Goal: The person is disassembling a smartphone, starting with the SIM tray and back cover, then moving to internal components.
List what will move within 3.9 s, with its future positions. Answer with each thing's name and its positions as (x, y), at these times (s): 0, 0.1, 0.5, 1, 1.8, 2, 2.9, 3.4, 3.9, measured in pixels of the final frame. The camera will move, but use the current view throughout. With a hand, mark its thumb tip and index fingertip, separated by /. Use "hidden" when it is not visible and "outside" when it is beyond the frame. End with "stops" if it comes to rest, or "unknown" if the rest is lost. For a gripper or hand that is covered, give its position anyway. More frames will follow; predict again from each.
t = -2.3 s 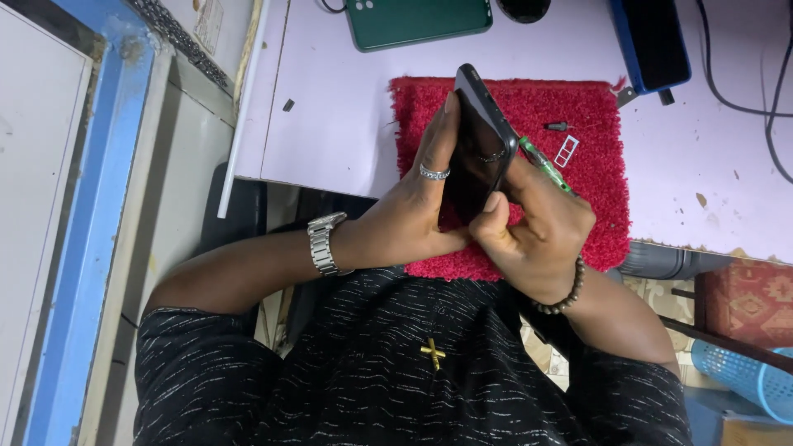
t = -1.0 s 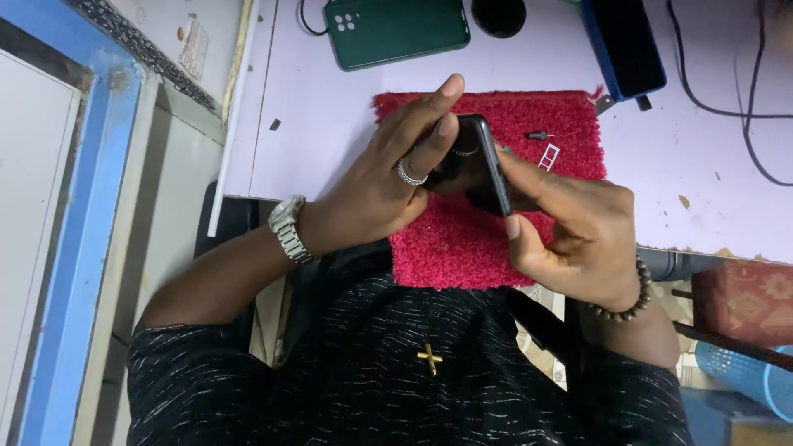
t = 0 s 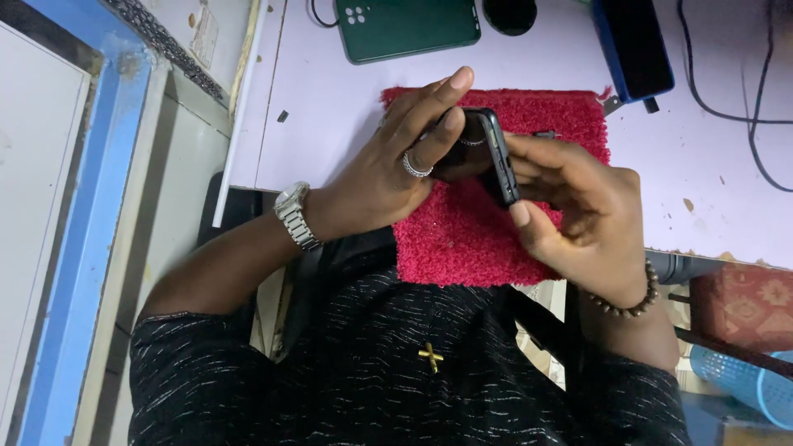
smartphone body: (471, 154) (469, 146) (473, 145) (491, 173) (407, 202) (404, 206) (415, 172) (419, 146) (442, 198)
black phone back cover: hidden hidden (512, 139) (515, 127) (558, 134) (558, 129) (585, 183) (603, 108) (566, 83)
left hand: (435, 151)/(460, 119) (435, 152)/(455, 111) (446, 170)/(451, 102) (442, 173)/(476, 139) (355, 146)/(407, 112) (358, 153)/(405, 114) (437, 173)/(408, 84) (448, 155)/(393, 47) (420, 162)/(441, 170)
right hand: (511, 201)/(509, 141) (506, 202)/(505, 141) (529, 180)/(521, 111) (513, 180)/(542, 93) (602, 134)/(643, 64) (600, 130)/(640, 63) (642, 155)/(632, 145) (671, 114)/(659, 107) (634, 147)/(631, 118)

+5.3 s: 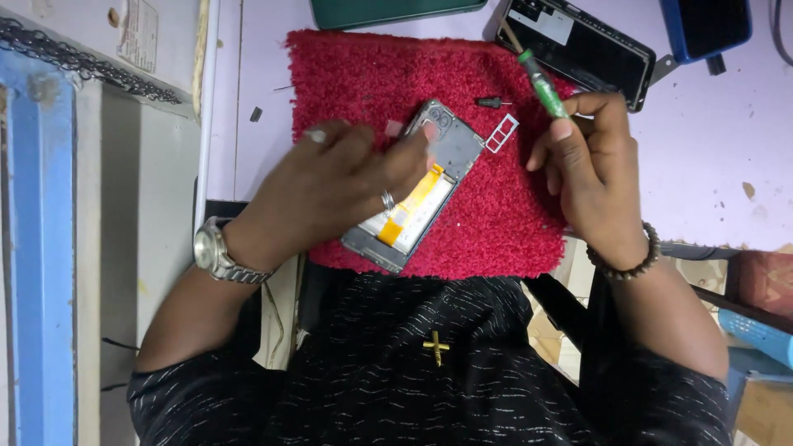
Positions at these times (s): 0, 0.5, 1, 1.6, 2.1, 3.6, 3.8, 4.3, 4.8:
smartphone body: (415, 188) (427, 181) (438, 218) (425, 204) (412, 196) (413, 201) (414, 202) (418, 200) (406, 203)
black phone back cover: (577, 47) (582, 43) (540, 47) (420, 119) stops
green screwdriver: (543, 87) (679, 29) (593, 69) (494, 109) (612, 114) (450, 117) (452, 126) (477, 130) (463, 128)
left hand: (388, 147)/(428, 135) (419, 234)/(413, 147) (411, 259)/(444, 176) (397, 234)/(416, 174) (451, 241)/(428, 179) (445, 242)/(421, 178) (445, 245)/(423, 180) (400, 229)/(398, 221) (409, 144)/(409, 149)
right hand: (563, 122)/(563, 120) (664, 103)/(628, 80) (571, 98)/(601, 107) (519, 163)/(507, 148) (655, 157)/(676, 100) (458, 145)/(477, 118) (467, 149)/(493, 129) (492, 153)/(510, 130) (491, 131)/(510, 118)

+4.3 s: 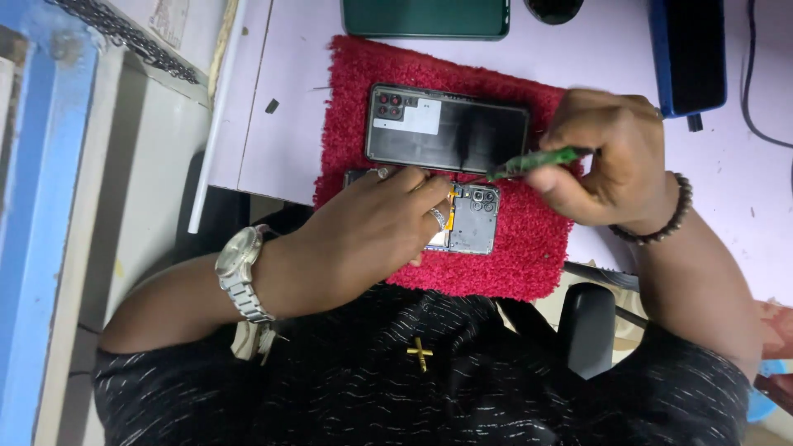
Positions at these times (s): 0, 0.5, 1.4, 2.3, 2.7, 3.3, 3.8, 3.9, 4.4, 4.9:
green screwdriver: (530, 161) (524, 159) (532, 159) (525, 173) (528, 167) (530, 160) (536, 142) (535, 142) (532, 142) (549, 113)
left hand: (415, 243)/(414, 235) (436, 160)/(435, 165) (434, 152)/(431, 97) (417, 139)/(450, 111) (424, 138)/(449, 112) (423, 136)/(449, 113) (423, 134)/(453, 113) (421, 135)/(452, 113) (419, 135)/(451, 113) (457, 154)/(453, 152)
right hand: (523, 181)/(537, 160) (525, 160)/(544, 151) (510, 181)/(531, 147) (511, 210)/(521, 162) (513, 184)/(517, 159) (519, 161)/(523, 156) (547, 126)/(566, 101) (543, 128)/(561, 102) (539, 125)/(558, 98) (572, 93)/(594, 70)

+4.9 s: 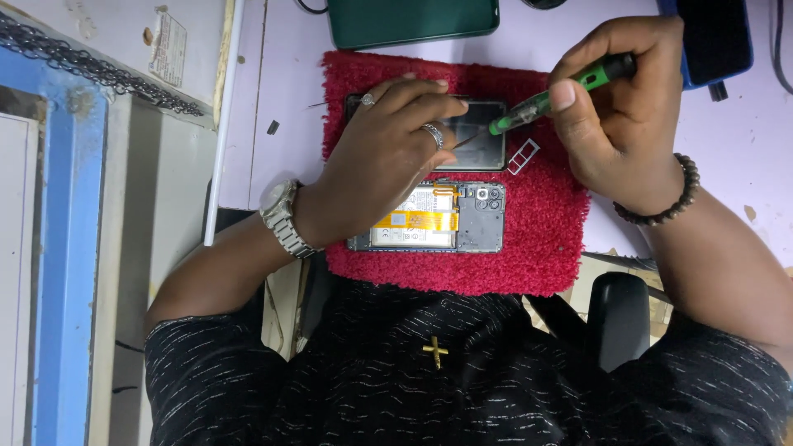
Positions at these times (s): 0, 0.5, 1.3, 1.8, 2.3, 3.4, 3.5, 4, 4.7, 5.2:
green screwdriver: (543, 104) (556, 143) (560, 155) (540, 174) (561, 152) (562, 165) (565, 160) (565, 144) stops
left hand: (455, 153)/(452, 151) (462, 183)/(462, 127) (468, 204)/(459, 135) (467, 201)/(462, 134) (467, 200)/(462, 134) (443, 136)/(462, 117) (444, 135)/(461, 118) (458, 146)/(461, 113) (445, 142)/(461, 121) (443, 142)/(461, 123)
right hand: (563, 81)/(586, 54) (552, 124)/(561, 118) (517, 186)/(563, 141) (544, 199)/(550, 192) (543, 185)/(545, 126) (544, 183)/(564, 158) (550, 174)/(551, 164) (536, 170)/(546, 132) (545, 148)/(556, 123) (547, 145)/(558, 118)

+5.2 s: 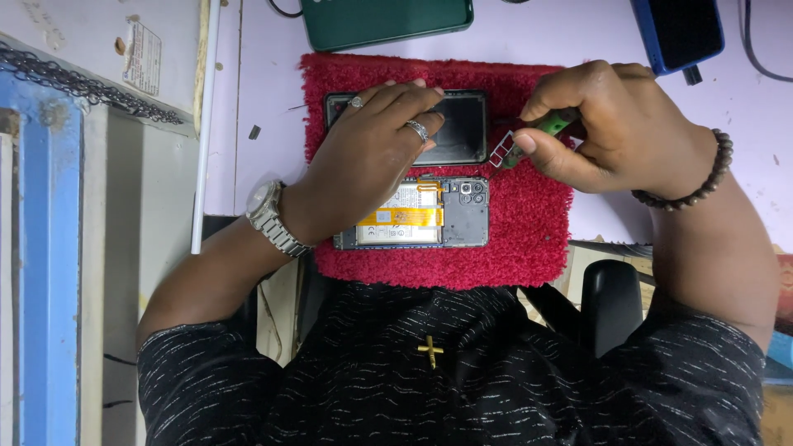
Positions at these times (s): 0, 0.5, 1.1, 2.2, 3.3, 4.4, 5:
green screwdriver: (543, 129) hidden hidden (570, 94) (542, 180) (510, 198) (540, 202)
left hand: (424, 140)/(441, 120) (420, 139)/(442, 121) (415, 138)/(443, 119) (405, 133)/(440, 104) (413, 137)/(437, 120) (413, 135)/(435, 120) (418, 131)/(436, 113)
right hand: (525, 137)/(534, 110) (525, 161)/(506, 159) (513, 176)/(517, 194) (536, 99)/(507, 83) (570, 165)/(557, 167) (511, 213)/(546, 186) (545, 207)/(548, 181)

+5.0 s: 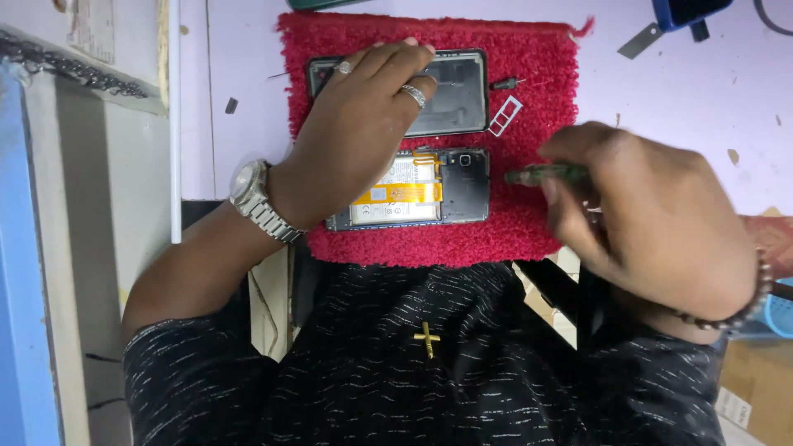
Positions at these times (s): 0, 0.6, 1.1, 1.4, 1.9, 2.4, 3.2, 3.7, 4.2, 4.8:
green screwdriver: (548, 175) (551, 177) (541, 191) (548, 186) (564, 157) (560, 168) (547, 169) (537, 176) (527, 178) (541, 175)
right hand: (554, 180)/(557, 151) (513, 184)/(559, 151) (523, 219)/(547, 188) (532, 212)/(555, 165) (554, 170)/(564, 138) (541, 178)/(544, 161) (560, 165)/(549, 153) (532, 191)/(543, 166) (527, 188)/(533, 172) (549, 184)/(539, 168)

